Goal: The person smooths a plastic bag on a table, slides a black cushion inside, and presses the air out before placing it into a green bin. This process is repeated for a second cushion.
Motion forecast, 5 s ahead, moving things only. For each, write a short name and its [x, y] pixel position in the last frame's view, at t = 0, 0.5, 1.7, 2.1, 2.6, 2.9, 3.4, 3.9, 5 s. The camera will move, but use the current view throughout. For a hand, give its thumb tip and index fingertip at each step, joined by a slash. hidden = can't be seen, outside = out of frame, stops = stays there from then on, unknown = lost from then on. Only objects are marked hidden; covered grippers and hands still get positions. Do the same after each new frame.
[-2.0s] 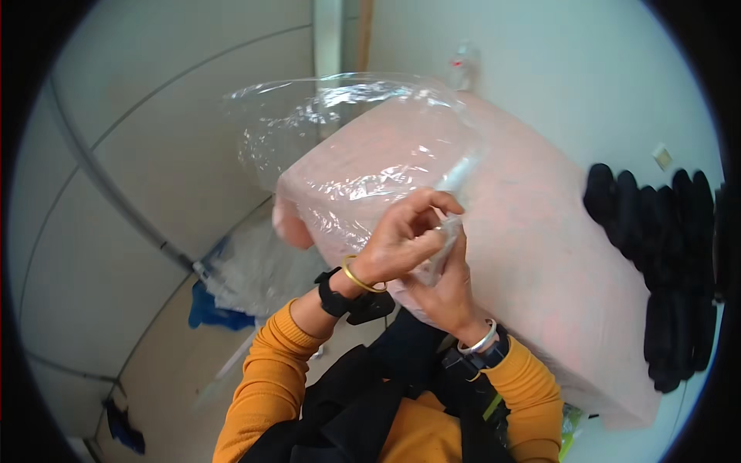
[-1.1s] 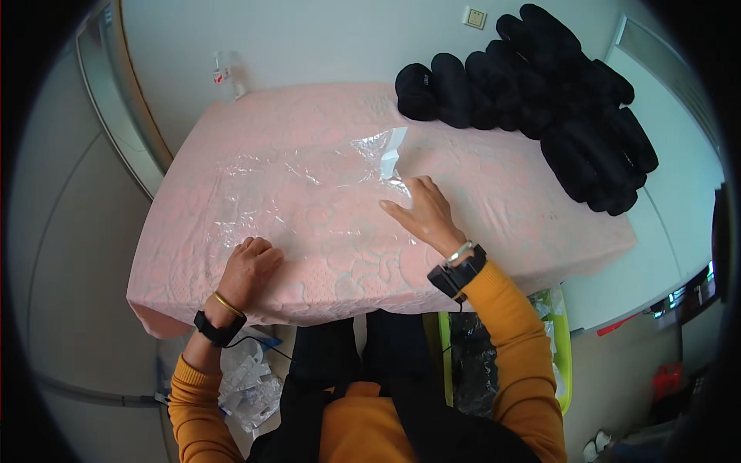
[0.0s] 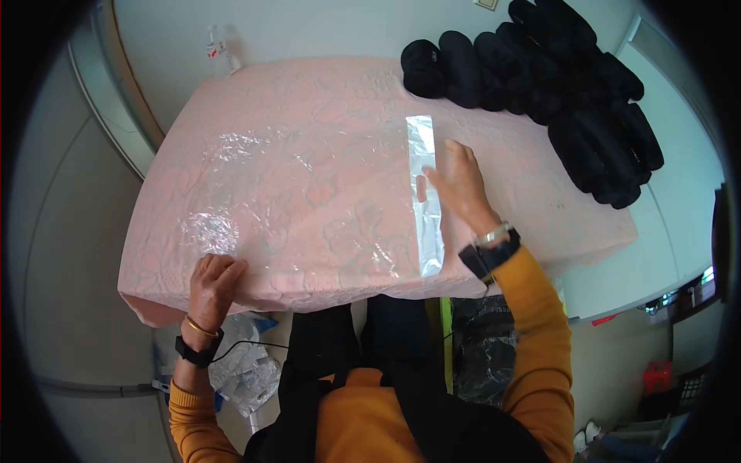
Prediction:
clear plastic bag with white handle strip: [315, 194] [320, 200] [323, 195] [337, 199] [343, 189] [353, 186] [355, 187] [363, 190] [382, 195]
left hand: [234, 272]/[242, 263] [413, 278]/[400, 227] [369, 304]/[365, 242] [341, 298]/[348, 253] [281, 311]/[293, 274] [369, 278]/[356, 225] [353, 275]/[342, 224] [329, 280]/[326, 227] [302, 286]/[313, 252]
right hand: [428, 167]/[449, 142] [401, 243]/[391, 209] [409, 262]/[421, 213] [388, 258]/[397, 233] [418, 243]/[419, 221] [362, 261]/[358, 213] [419, 230]/[433, 189] [389, 246]/[404, 199] [328, 263]/[332, 218]

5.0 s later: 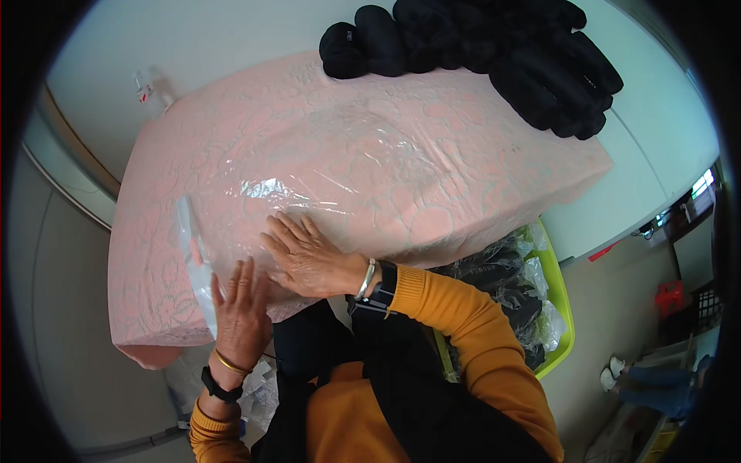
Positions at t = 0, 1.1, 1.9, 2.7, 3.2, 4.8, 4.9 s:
clear plastic bag with white handle strip: [310, 197] [318, 205] [289, 214] [293, 208] [238, 171] [298, 205] [300, 205]
left hand: [260, 304]/[259, 270] [272, 259]/[257, 211] [273, 255]/[254, 211] [220, 309]/[203, 266] [91, 264]/[89, 253] [210, 287]/[183, 243] [246, 282]/[222, 236]
right hand: [276, 277]/[268, 233] [276, 238]/[276, 191] [355, 229]/[357, 175] [422, 242]/[410, 196] [537, 107]/[528, 106] [410, 204]/[420, 159] [348, 265]/[348, 205]

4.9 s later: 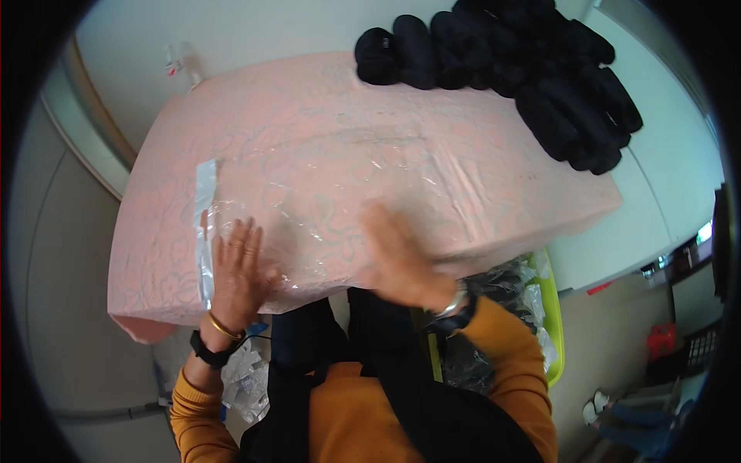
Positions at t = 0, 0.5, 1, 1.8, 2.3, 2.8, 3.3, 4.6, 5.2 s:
clear plastic bag with white handle strip: [324, 211] [322, 212] [312, 214] [274, 197] [276, 197] [295, 206] [298, 196] [281, 208] [290, 199]
left hand: [266, 271]/[252, 227] [296, 283]/[279, 237] [243, 285]/[223, 243] [356, 296]/[339, 244] [248, 291]/[217, 244] [294, 320]/[257, 278] [339, 299]/[325, 263] [187, 257]/[166, 235] [156, 445]/[172, 412]
right hand: [360, 269]/[367, 217] [418, 242]/[428, 202] [392, 276]/[386, 245] [353, 286]/[337, 251] [362, 279]/[338, 251] [428, 208]/[416, 173] [361, 296]/[348, 265] [360, 286]/[361, 221] [380, 259]/[368, 231]

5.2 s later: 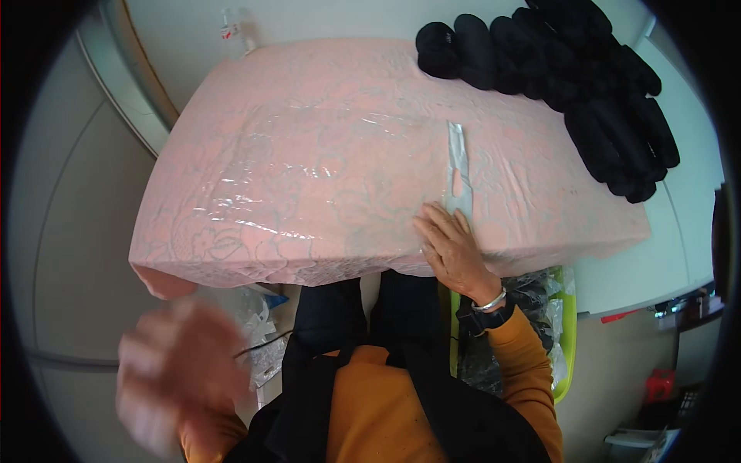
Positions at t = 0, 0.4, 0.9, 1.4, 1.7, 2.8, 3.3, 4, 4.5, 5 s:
clear plastic bag with white handle strip: [345, 174] [345, 174] [345, 174] [345, 174] [345, 174] [345, 174] [349, 180] [343, 183] [356, 189] [341, 184]
right hand: [421, 247]/[414, 218] [425, 249]/[416, 220] [428, 245]/[415, 219] [427, 245]/[414, 219] [431, 247]/[419, 220] [416, 240]/[417, 194] [421, 241]/[423, 195] [413, 156]/[412, 130] [414, 156]/[425, 129] [410, 225]/[414, 171]

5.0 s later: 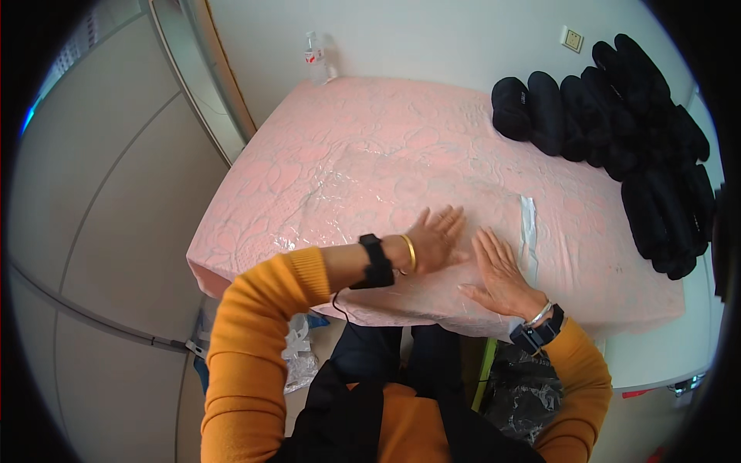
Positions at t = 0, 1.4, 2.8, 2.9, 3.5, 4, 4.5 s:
clear plastic bag with white handle strip: [411, 231] [435, 231] [443, 231] [444, 232] [445, 230] [441, 238] [450, 237]
left hand: [458, 254]/[453, 214] [317, 241]/[320, 233] [306, 164]/[307, 170] [309, 166]/[309, 172] [303, 196]/[289, 159] [507, 323]/[516, 266] [334, 256]/[320, 209]
right hand: [467, 284]/[481, 234] [531, 310]/[530, 297] [572, 256]/[568, 254] [570, 246]/[568, 244] [525, 301]/[544, 265] [467, 319]/[486, 270] [479, 327]/[488, 279]

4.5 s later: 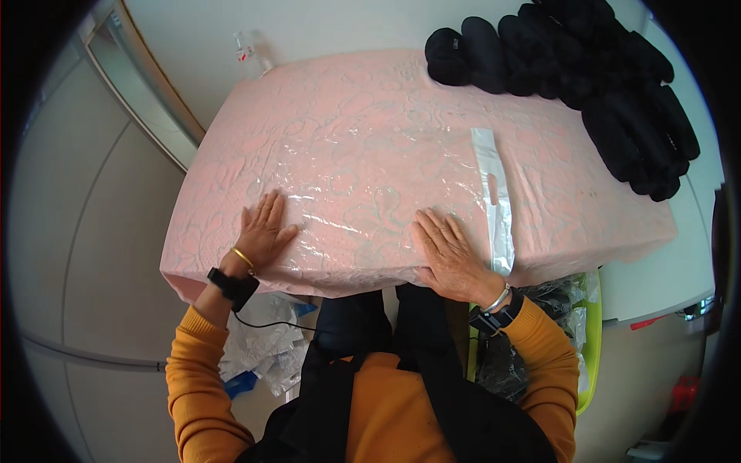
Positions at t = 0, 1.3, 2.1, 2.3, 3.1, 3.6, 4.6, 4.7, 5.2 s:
clear plastic bag with white handle strip: [388, 199] [382, 186] [403, 174] [404, 174] [398, 171] [389, 170] [397, 172] [399, 173] [403, 175]
left hand: [296, 231]/[281, 198] [376, 297]/[384, 268] [361, 231]/[359, 199] [348, 225]/[342, 194] [379, 258]/[373, 215] [331, 248]/[327, 208] [369, 261]/[367, 217] [360, 260]/[359, 216] [366, 266]/[365, 220]
right hand: [421, 268]/[417, 225] [436, 257]/[427, 250] [389, 242]/[406, 209] [411, 235]/[433, 208] [385, 237]/[404, 201] [385, 239]/[403, 202] [370, 275]/[376, 223] [375, 272]/[383, 223] [391, 267]/[391, 232]

